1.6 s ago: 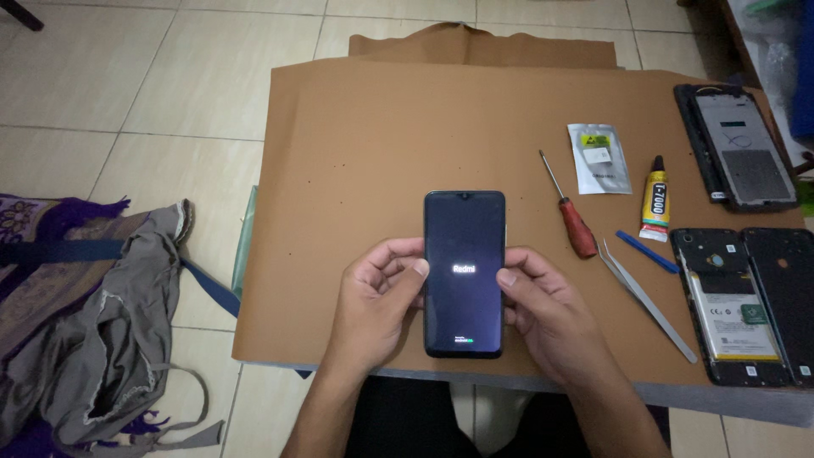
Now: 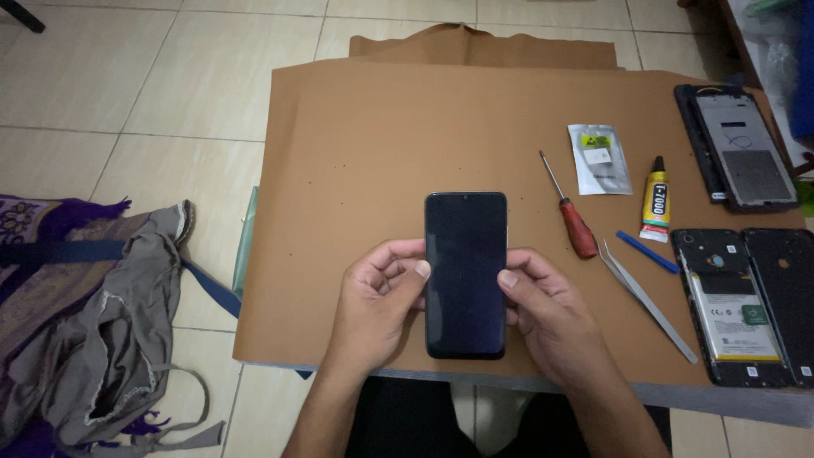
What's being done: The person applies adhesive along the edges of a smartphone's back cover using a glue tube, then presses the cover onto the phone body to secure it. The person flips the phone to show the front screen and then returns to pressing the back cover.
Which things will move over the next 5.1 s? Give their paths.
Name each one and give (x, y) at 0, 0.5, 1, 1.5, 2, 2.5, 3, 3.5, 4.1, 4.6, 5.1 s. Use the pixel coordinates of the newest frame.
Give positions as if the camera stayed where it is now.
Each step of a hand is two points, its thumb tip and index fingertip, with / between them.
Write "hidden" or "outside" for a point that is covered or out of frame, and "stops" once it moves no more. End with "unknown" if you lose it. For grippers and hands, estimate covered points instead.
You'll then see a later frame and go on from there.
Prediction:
light blue Redmi smartphone: (466, 275) (465, 274) (465, 276) (483, 270) (465, 291) (422, 245) (407, 247) (406, 253) (410, 257) stops
left hand: (426, 265)/(433, 249) (424, 265)/(421, 241) (421, 263)/(420, 245) (436, 263)/(441, 253) (442, 266)/(451, 255) (388, 240)/(380, 215) (378, 239)/(374, 226) (379, 249)/(378, 228) (403, 258)/(419, 205) (424, 266)/(422, 199) (414, 319)/(426, 204)
right hand: (507, 273)/(490, 267) (508, 271)/(492, 267) (511, 274)/(491, 266) (520, 277)/(473, 273) (476, 287)/(471, 252) (447, 248)/(442, 231) (432, 240)/(434, 216) (431, 248)/(434, 227) (428, 282)/(439, 242) (427, 282)/(433, 236) (433, 260)/(425, 196)

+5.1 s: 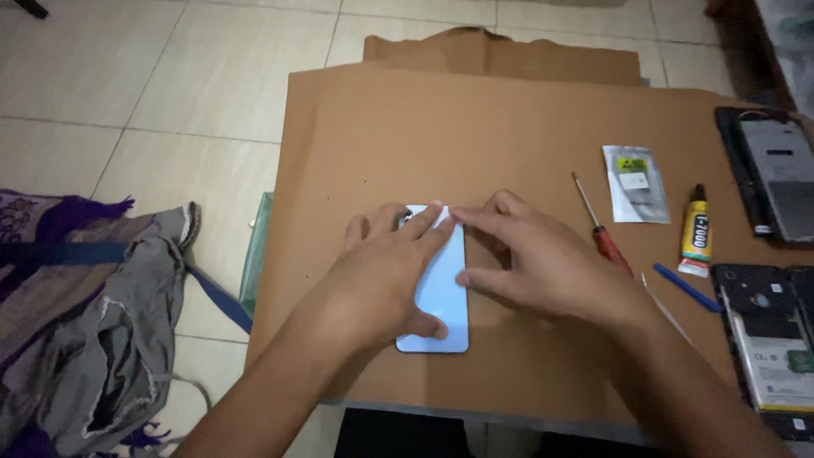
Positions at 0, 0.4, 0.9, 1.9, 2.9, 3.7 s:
left hand: (433, 343)/(449, 219) (412, 347)/(429, 226) (403, 355)/(429, 235) (410, 352)/(405, 227) (414, 353)/(427, 258) (412, 352)/(439, 247)
right hand: (457, 281)/(449, 211) (452, 300)/(452, 202) (458, 329)/(458, 207) (455, 330)/(458, 207) (468, 330)/(462, 209) (469, 332)/(458, 210)

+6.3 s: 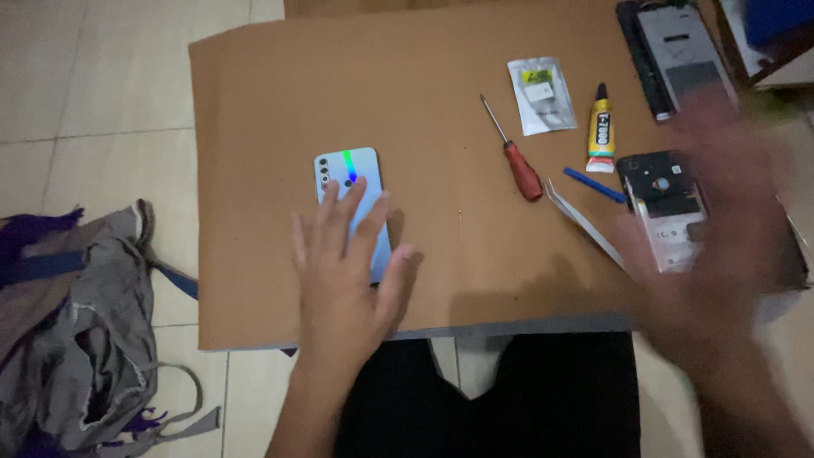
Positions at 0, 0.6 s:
left hand: (410, 251)/(385, 199) (425, 266)/(397, 213)

